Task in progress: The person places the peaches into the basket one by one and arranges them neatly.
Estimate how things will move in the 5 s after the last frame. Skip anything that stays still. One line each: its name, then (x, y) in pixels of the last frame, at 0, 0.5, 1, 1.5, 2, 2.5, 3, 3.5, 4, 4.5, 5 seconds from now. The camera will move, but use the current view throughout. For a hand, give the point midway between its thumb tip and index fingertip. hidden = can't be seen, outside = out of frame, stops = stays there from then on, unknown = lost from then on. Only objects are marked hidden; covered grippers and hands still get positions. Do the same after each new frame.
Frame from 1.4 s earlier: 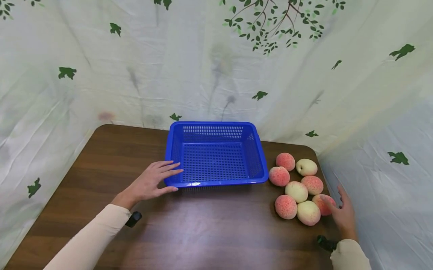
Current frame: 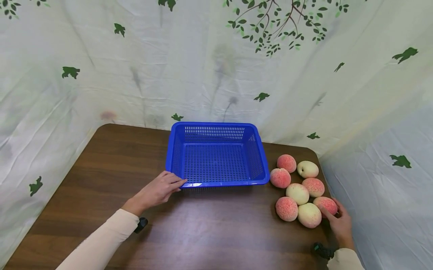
pink and cream peach: (325, 207) (327, 206) (328, 206) (331, 204) (332, 192) (313, 173) (289, 153) (263, 141) (237, 134) (221, 134) (205, 138)
right hand: (322, 201) (325, 201) (326, 201) (329, 200) (329, 189) (310, 169) (286, 148) (258, 137) (232, 131) (215, 132) (199, 135)

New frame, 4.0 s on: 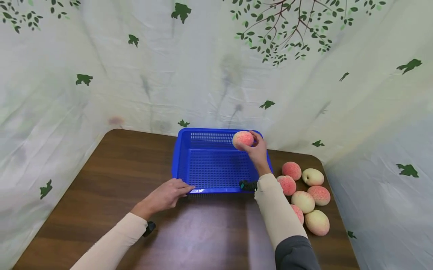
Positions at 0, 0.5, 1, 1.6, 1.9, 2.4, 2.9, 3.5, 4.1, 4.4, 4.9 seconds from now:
pink and cream peach: (243, 140) (227, 140) (211, 144) (203, 150) (199, 150) stops
right hand: (238, 137) (221, 138) (205, 140) (198, 147) (194, 148) (191, 148) (202, 145) (227, 145) (257, 156) (274, 163) (298, 178)

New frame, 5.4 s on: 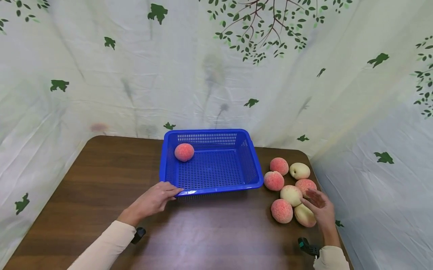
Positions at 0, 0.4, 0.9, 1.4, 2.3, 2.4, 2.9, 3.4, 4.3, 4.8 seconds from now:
pale cream peach: (304, 215) (306, 214) (305, 214) (310, 213) (306, 192) (302, 188) (279, 167) (255, 153) (221, 143) (209, 147)
right hand: (299, 194) (298, 203) (298, 209) (304, 207) (301, 187) (297, 183) (274, 163) (249, 148) (215, 138) (203, 144)

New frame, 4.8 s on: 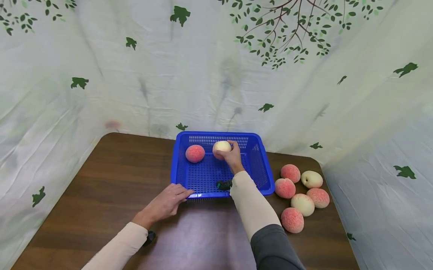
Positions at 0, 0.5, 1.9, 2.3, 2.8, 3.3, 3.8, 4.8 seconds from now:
right hand: (215, 146) (209, 150) (215, 147) (227, 148) (250, 160) (274, 180) (290, 202) (286, 215)

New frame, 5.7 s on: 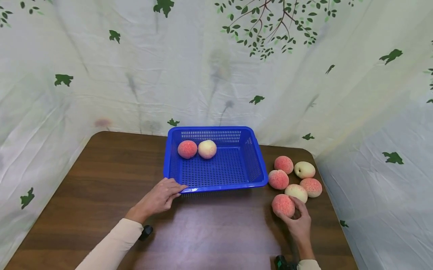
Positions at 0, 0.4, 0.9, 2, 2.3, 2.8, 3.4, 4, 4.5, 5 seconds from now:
rosy red peach: (283, 206) (283, 193) (279, 169) (245, 140) (238, 140) (228, 146) (225, 149) stops
right hand: (277, 202) (279, 190) (275, 166) (240, 136) (232, 137) (222, 142) (218, 145) (219, 143) (230, 138) (255, 141)

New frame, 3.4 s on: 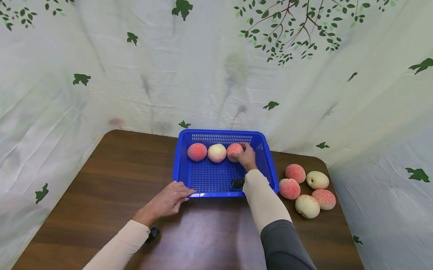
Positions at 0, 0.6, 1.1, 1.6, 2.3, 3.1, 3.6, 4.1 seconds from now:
pale cream peach: (307, 206) (307, 206) (307, 206) (307, 206) (307, 206) (307, 206) (313, 211) (314, 213)
right hand: (228, 149) (229, 147) (241, 143) (268, 147) (300, 171) (304, 193) (299, 201) (300, 204)

